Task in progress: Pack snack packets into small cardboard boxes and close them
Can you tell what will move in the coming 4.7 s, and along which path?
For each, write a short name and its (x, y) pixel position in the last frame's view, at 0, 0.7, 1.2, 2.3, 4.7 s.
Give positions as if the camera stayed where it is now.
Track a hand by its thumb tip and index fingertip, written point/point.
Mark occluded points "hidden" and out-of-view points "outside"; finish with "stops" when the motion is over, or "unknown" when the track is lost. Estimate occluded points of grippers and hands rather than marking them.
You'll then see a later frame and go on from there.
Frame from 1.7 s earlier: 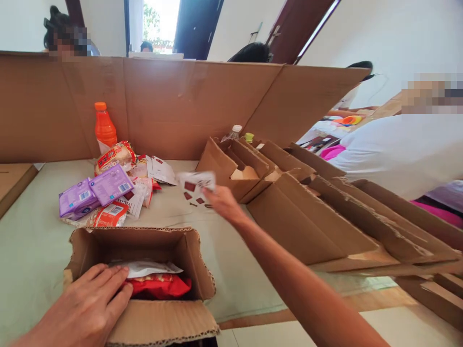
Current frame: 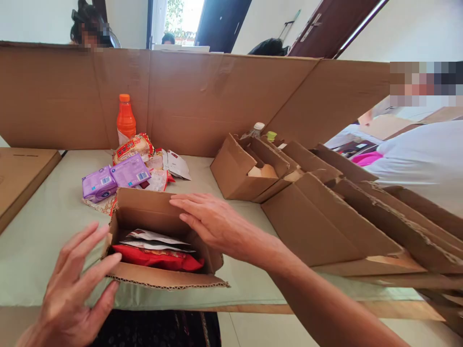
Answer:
small brown cardboard box: (165, 241) (162, 235) (159, 249) (162, 242) outside
left hand: (105, 273)/(123, 257) (112, 259)/(115, 236) (93, 292)/(114, 292) (117, 245)/(126, 232) unknown
right hand: (182, 214)/(166, 207) (210, 228)/(193, 208) (198, 230)/(185, 211) (206, 251)/(190, 243) (37, 184)/(14, 161)

